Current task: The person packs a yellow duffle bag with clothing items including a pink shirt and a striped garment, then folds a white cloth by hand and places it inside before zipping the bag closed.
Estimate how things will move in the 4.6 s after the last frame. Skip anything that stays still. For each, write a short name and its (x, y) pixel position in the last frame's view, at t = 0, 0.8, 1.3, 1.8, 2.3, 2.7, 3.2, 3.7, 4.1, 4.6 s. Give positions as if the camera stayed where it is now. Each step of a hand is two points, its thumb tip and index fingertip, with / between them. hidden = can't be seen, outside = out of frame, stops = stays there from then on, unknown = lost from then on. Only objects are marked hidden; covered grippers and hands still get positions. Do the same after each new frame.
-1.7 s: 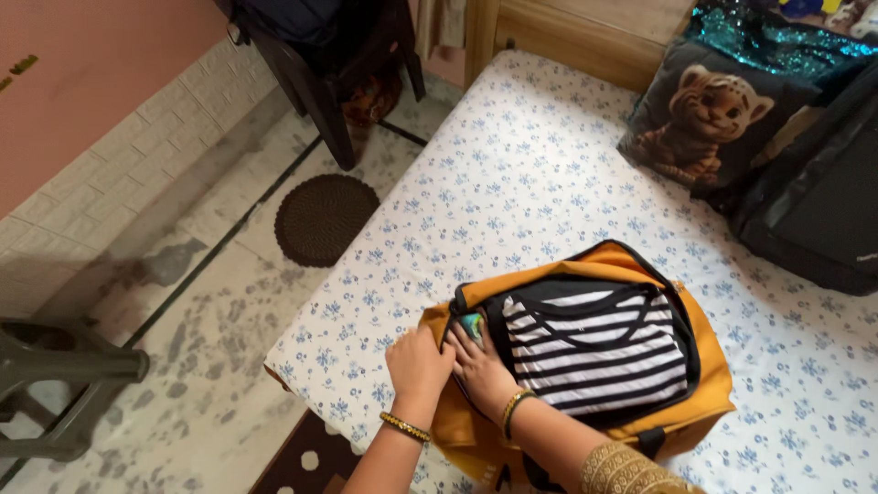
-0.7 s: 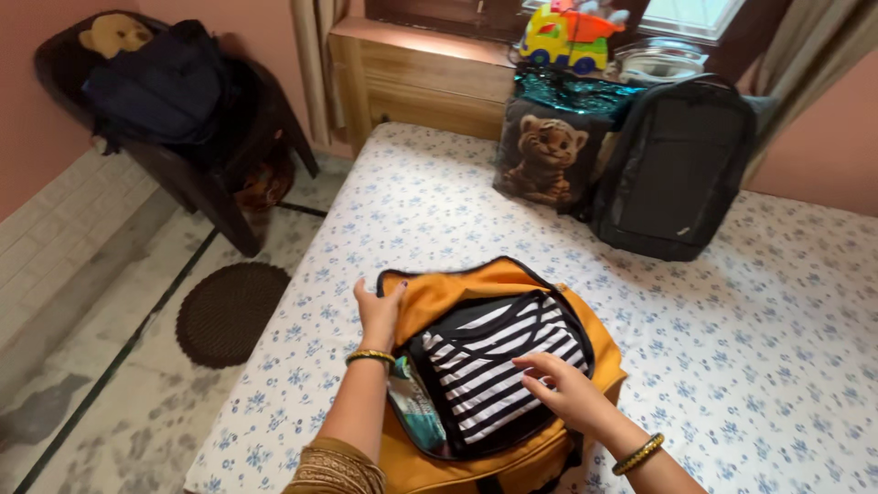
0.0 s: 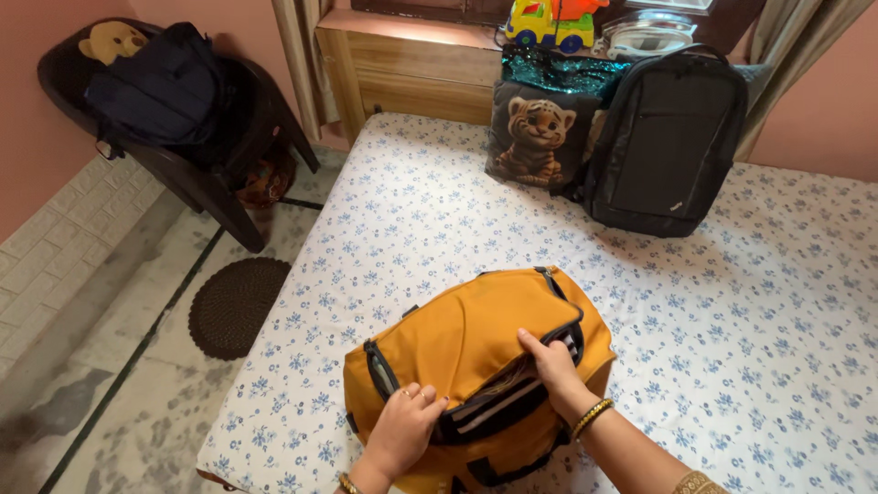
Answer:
left hand: (434, 415)/(444, 405) (481, 329)/(483, 324) (485, 338)/(484, 340) (492, 387)/(492, 370) (489, 402)/(496, 374) (484, 405)/(491, 376) (517, 413)/(480, 378) (474, 403)/(488, 377) (472, 404)/(487, 376) (482, 393)/(490, 371)
right hand: (525, 332)/(519, 345) (541, 332)/(541, 341) (538, 407)/(535, 387) (521, 396)/(517, 394) (562, 315)/(558, 314) (551, 289)/(538, 283) (545, 280)/(538, 278) (546, 281)/(542, 281) (562, 299)/(556, 299) (595, 372)/(582, 370)

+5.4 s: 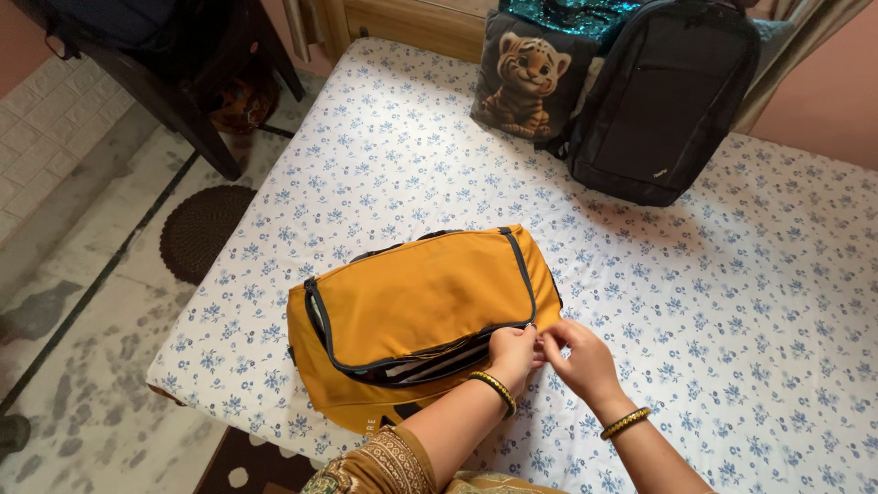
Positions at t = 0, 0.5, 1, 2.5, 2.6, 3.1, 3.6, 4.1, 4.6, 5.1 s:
yellow duffle bag: (423, 327) (428, 328) (435, 323) (433, 322) (431, 319) (423, 290) (423, 256) (412, 235) (407, 241) (418, 239)
white handkerchief: hidden hidden hidden hidden hidden hidden hidden hidden (379, 300) (392, 279)
left hand: (532, 324)/(543, 341) (521, 331)/(516, 343) (437, 381)/(429, 387) (314, 274)/(308, 275) (317, 274)/(309, 276) (319, 329)/(313, 324) (370, 347)/(351, 332) (361, 295)/(335, 279) (353, 282)/(323, 265) (392, 295)/(379, 279)
right hand: (544, 335)/(547, 333) (534, 306)/(541, 317) (539, 304)/(546, 313) (535, 310)/(554, 305) (509, 339)/(529, 304) (457, 308)/(446, 282) (422, 222)/(429, 185) (361, 298)/(364, 257) (386, 288)/(377, 237) (405, 271)/(395, 225)

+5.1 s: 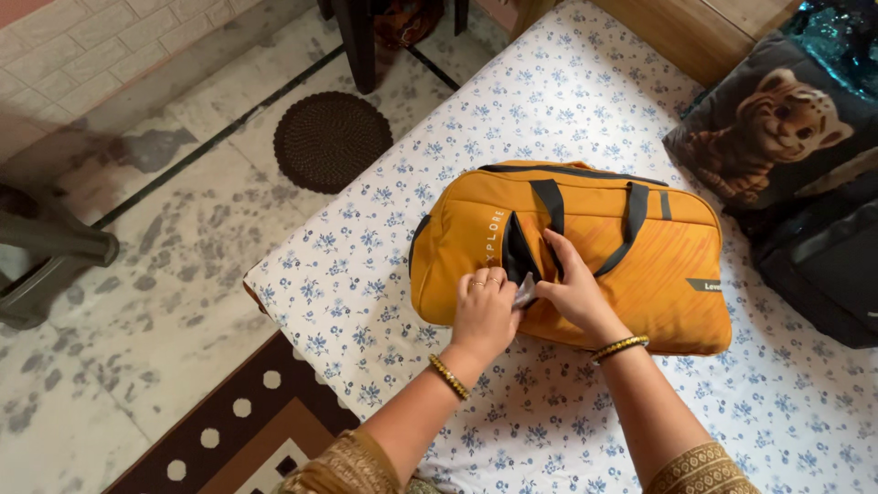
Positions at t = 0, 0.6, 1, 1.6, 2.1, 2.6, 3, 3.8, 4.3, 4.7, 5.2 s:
yellow duffle bag: (569, 259) (564, 254) (567, 253) (520, 270) stops
white handkerchief: (524, 291) (500, 270) (451, 214) (544, 224) (743, 204) outside outside outside outside outside outside
left hand: (519, 308)/(513, 286) (490, 258)/(489, 259) (411, 165)/(416, 170) (506, 157)/(512, 156) (693, 161)/(701, 164) outside (859, 459)/(808, 410) (803, 350)/(798, 334) (659, 443)/(670, 444) (548, 469)/(558, 467) outside/(523, 490)
right hand: (539, 286)/(546, 232) (534, 277)/(546, 236) (532, 271)/(542, 238) (612, 234)/(602, 233) (818, 322)/outside outside outside outside outside outside outside

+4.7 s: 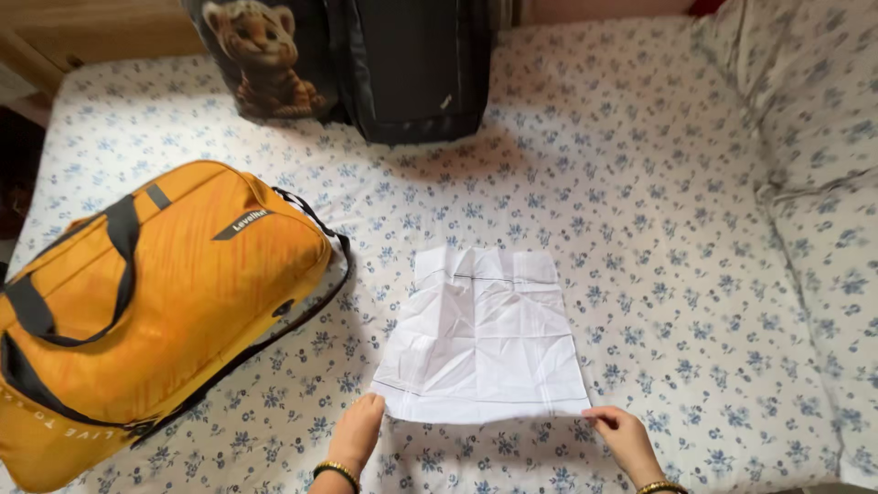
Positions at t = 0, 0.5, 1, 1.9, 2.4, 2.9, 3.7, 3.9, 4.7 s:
white handkerchief: (483, 338) (485, 366) (484, 373) (497, 328) (486, 287) (483, 277) stops
left hand: (371, 420)/(378, 409) (384, 451)/(376, 452) (390, 322)/(383, 319) (410, 255)/(405, 254) (400, 196)/(397, 198) (467, 244)/(461, 218) (442, 231)/(427, 207) (481, 288)/(472, 260) (420, 347)/(410, 310)
right hand: (592, 417)/(584, 411) (583, 441)/(590, 442) (569, 332)/(573, 329) (579, 256)/(583, 257) (583, 211)/(586, 218) (459, 236)/(465, 211) (560, 236)/(583, 218) (473, 278)/(483, 253) (541, 355)/(559, 322)

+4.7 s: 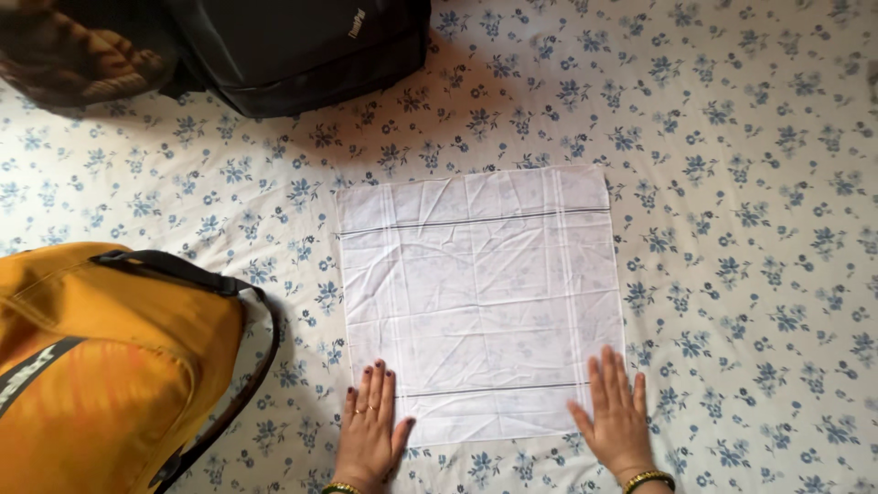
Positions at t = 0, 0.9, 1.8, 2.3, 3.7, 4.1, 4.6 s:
white handkerchief: (481, 305) (492, 377) (508, 372) (503, 363) (504, 409) stops
left hand: (409, 416)/(386, 370) (373, 493)/(389, 455) (367, 339)/(373, 331) (367, 321)/(364, 319) (372, 448)/(359, 444) (473, 448)/(473, 401) (478, 400)/(461, 356)
right hand: (572, 402)/(593, 355) outside/(602, 466) (646, 360)/(648, 353) (625, 321)/(633, 321) (634, 435)/(647, 433) (523, 438)/(540, 396) (562, 389)/(575, 348)

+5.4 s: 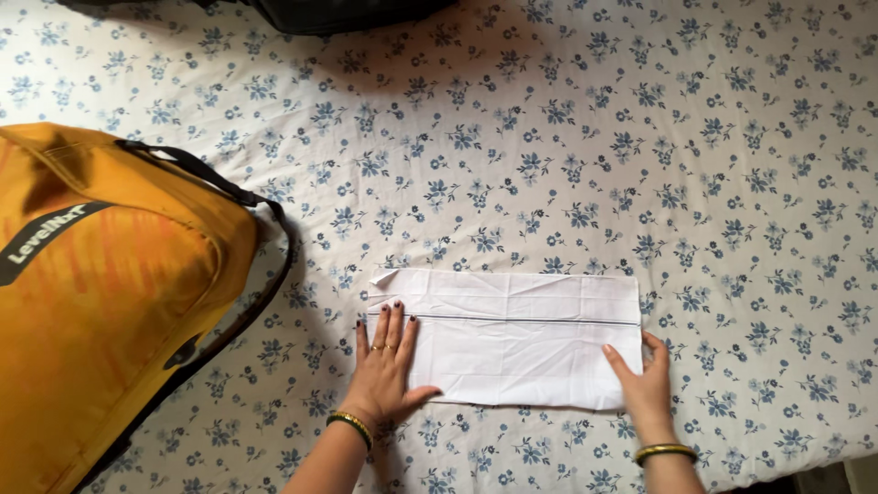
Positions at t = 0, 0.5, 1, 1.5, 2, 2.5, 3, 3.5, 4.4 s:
white handkerchief: (505, 339) (501, 344) (445, 340) (444, 339) (444, 335) (444, 335) (444, 335) (439, 340) (445, 344)
left hand: (441, 384)/(411, 316) (507, 461)/(510, 401) (358, 351)/(389, 349) (389, 350)/(380, 344) (455, 345)/(449, 304) (443, 353)/(420, 298) (431, 383)/(407, 314) (392, 343)/(359, 315) (382, 344)/(386, 346)
right hand: (607, 348)/(639, 335) (579, 366)/(591, 331) (403, 363)/(430, 319) (428, 365)/(433, 327) (461, 354)/(467, 312) (451, 360)/(458, 316) (406, 397)/(411, 349) (487, 338)/(518, 307) (507, 349)/(507, 358)

